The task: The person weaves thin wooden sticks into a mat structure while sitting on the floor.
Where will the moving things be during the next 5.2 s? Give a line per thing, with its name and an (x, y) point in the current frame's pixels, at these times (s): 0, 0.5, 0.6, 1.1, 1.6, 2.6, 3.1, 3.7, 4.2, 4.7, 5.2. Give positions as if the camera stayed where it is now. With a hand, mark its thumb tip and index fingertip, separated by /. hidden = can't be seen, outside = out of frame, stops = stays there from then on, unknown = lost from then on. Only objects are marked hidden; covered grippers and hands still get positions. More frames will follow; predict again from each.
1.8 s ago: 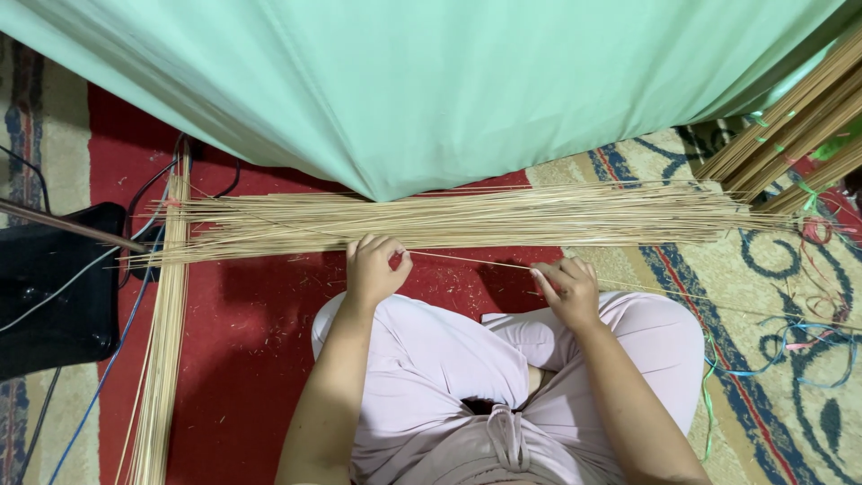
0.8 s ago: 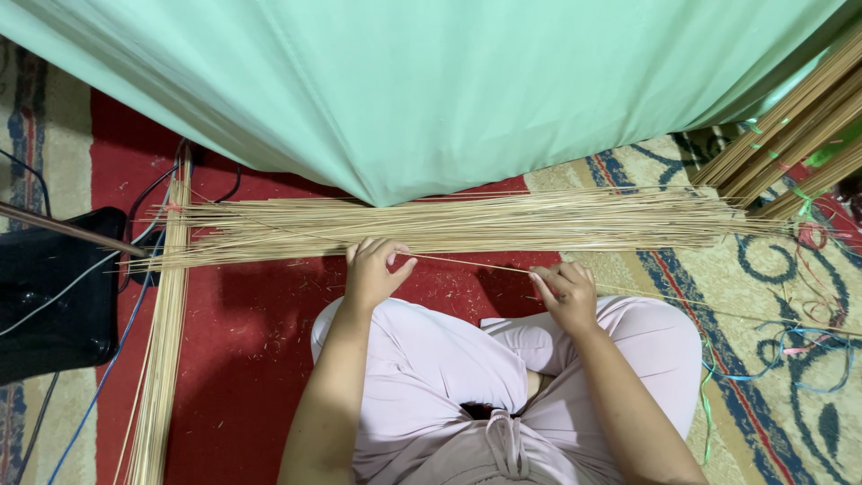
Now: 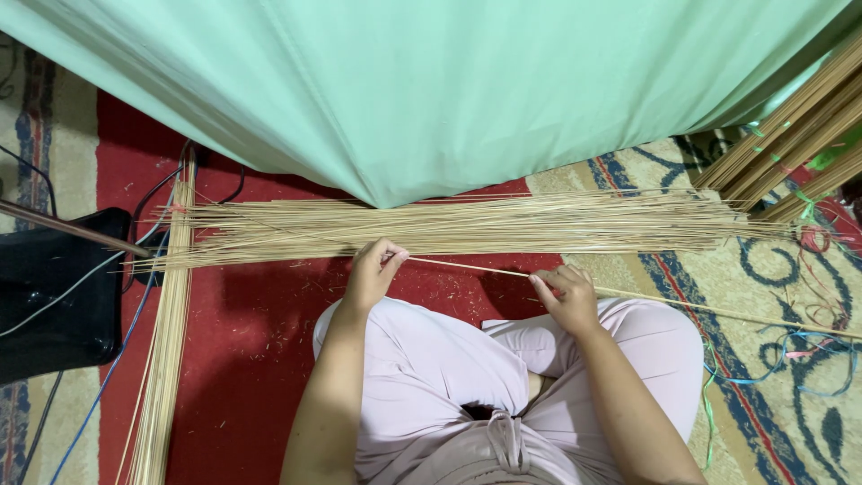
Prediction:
left hand: (405, 254)/(403, 253) (410, 260)/(412, 253) (407, 259)/(408, 252) (400, 251)/(403, 249) (382, 240)/(387, 238) (404, 260)/(399, 258) (400, 263)/(398, 261) (402, 263)/(401, 263) (401, 260)/(401, 262) (405, 256)/(401, 248) (404, 254)/(405, 250)

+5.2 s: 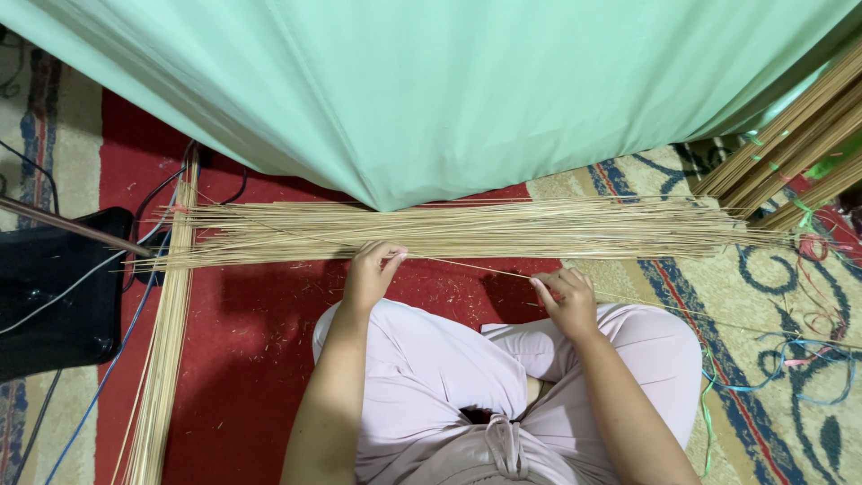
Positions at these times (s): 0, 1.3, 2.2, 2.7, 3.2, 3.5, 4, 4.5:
left hand: (405, 257)/(405, 253) (399, 261)/(397, 258) (399, 259)/(397, 259) (396, 259)/(399, 255) (405, 259)/(403, 254) (401, 257)/(401, 249) (397, 257)/(395, 237) (396, 256)/(386, 240)

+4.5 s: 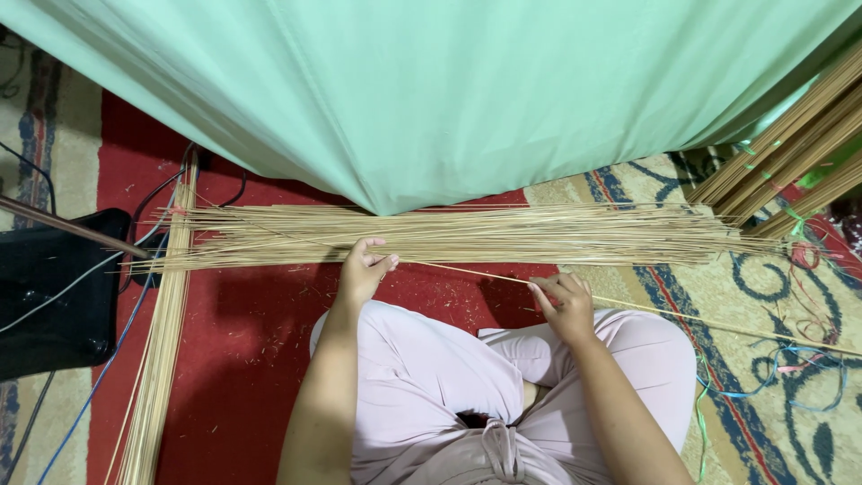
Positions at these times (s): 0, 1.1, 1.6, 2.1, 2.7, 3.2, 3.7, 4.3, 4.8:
thin wooden stick: (523, 282) (521, 281) (522, 281) (520, 281) (520, 280) (519, 279) (521, 279) (519, 279) (573, 278)
left hand: (395, 260)/(385, 244) (399, 264)/(393, 235) (390, 261)/(399, 240) (395, 256)/(387, 246) (394, 260)/(393, 257) (391, 262)/(397, 259) (368, 243)/(374, 234) (381, 246)/(381, 234) (418, 267)/(413, 272)
right hand: (532, 285)/(530, 280) (532, 285)/(531, 280) (533, 285)/(532, 281) (532, 286)/(531, 282) (533, 285)/(533, 282) (534, 284)/(533, 281) (532, 284)/(532, 282) (532, 285)/(531, 281) (522, 270)/(522, 269)

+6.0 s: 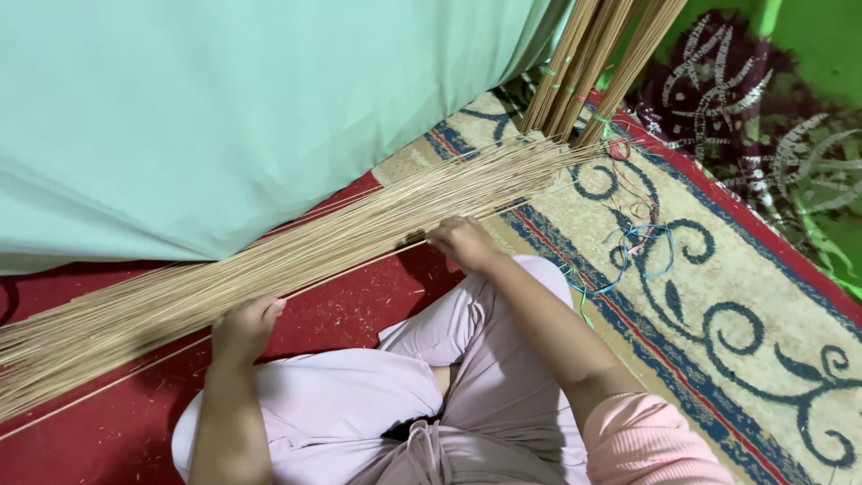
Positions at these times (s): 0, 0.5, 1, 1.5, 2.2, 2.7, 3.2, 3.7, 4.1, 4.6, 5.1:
thin wooden stick: (294, 294) (330, 295) (323, 297) (337, 308) stops
thin wooden stick: hidden hidden hidden hidden hidden hidden (271, 292) (202, 358) (223, 352) (236, 351) (269, 329)
left hand: (283, 303)/(279, 307) (296, 317)/(295, 316) (300, 311)/(300, 307) (311, 299)/(303, 301) (310, 280)/(306, 277) (305, 261)/(301, 257) (315, 282)/(307, 284) (282, 321)/(274, 326) (282, 320)/(262, 340) (313, 319)/(305, 318) (310, 311)/(301, 313)
right hand: (428, 240)/(427, 241) (475, 246)/(474, 243) (476, 243)/(476, 245) (468, 240)/(473, 235) (436, 230)/(437, 224) (439, 212)/(443, 211) (414, 237)/(411, 234) (457, 251)/(457, 246) (466, 240)/(464, 236) (445, 256)/(437, 253) (473, 244)/(467, 238)

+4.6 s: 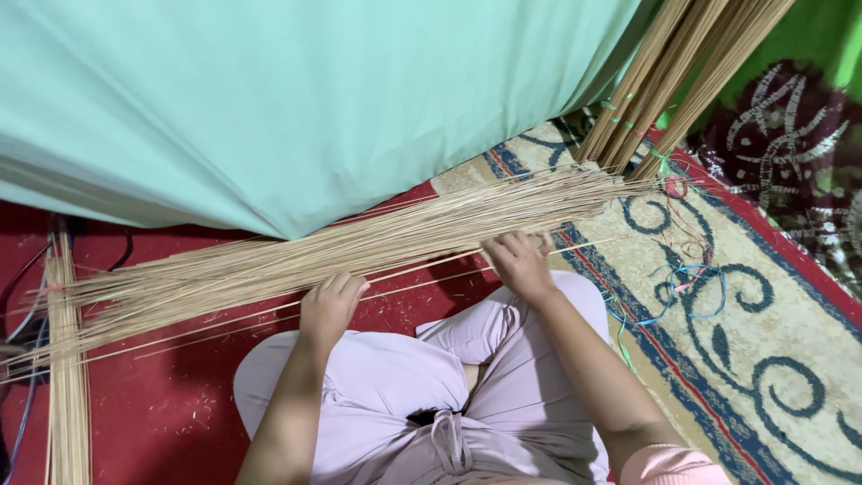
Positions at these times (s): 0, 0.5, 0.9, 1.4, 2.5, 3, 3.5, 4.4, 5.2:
thin wooden stick: (302, 302) (330, 291) (331, 279) (326, 280) (419, 261) (441, 263) (469, 261) (441, 252) (459, 249)
left hand: (367, 289)/(360, 288) (365, 282)/(357, 283) (368, 276)/(358, 278) (363, 275)/(358, 275) (354, 275)/(352, 276) (361, 279)/(357, 281) (368, 284)/(365, 284) (335, 274)/(334, 274) (332, 285)/(328, 293)
right hand: (490, 250)/(484, 246) (518, 245)/(512, 239) (490, 255)/(479, 251) (493, 249)/(482, 244) (501, 246)/(497, 244) (483, 264)/(478, 257) (480, 262)/(471, 257) (498, 243)/(498, 243) (491, 245)/(492, 241)

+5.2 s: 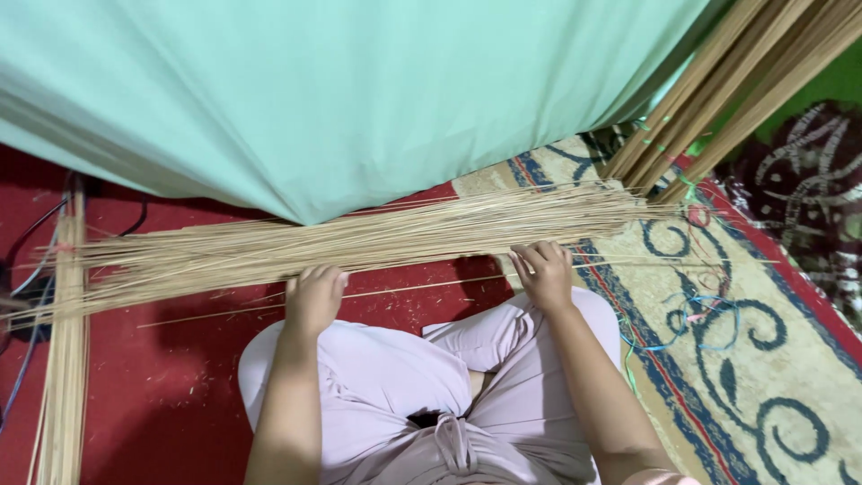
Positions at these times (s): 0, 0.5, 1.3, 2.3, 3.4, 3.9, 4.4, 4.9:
thin wooden stick: (478, 255) (414, 256) (422, 267) (410, 252) (415, 253) (414, 254) (413, 259) (413, 267)
left hand: (346, 276)/(340, 283) (336, 266)/(322, 276) (365, 275)/(362, 274) (337, 270)/(326, 280) (349, 274)/(346, 271) (348, 274)/(347, 268) (353, 274)/(353, 269) (358, 276)/(358, 271)
right hand: (512, 255)/(513, 250) (520, 251)/(524, 253) (498, 270)/(498, 267) (518, 255)/(522, 252) (531, 253)/(531, 230) (527, 252)/(524, 244) (519, 253)/(516, 252) (513, 264)/(494, 259)

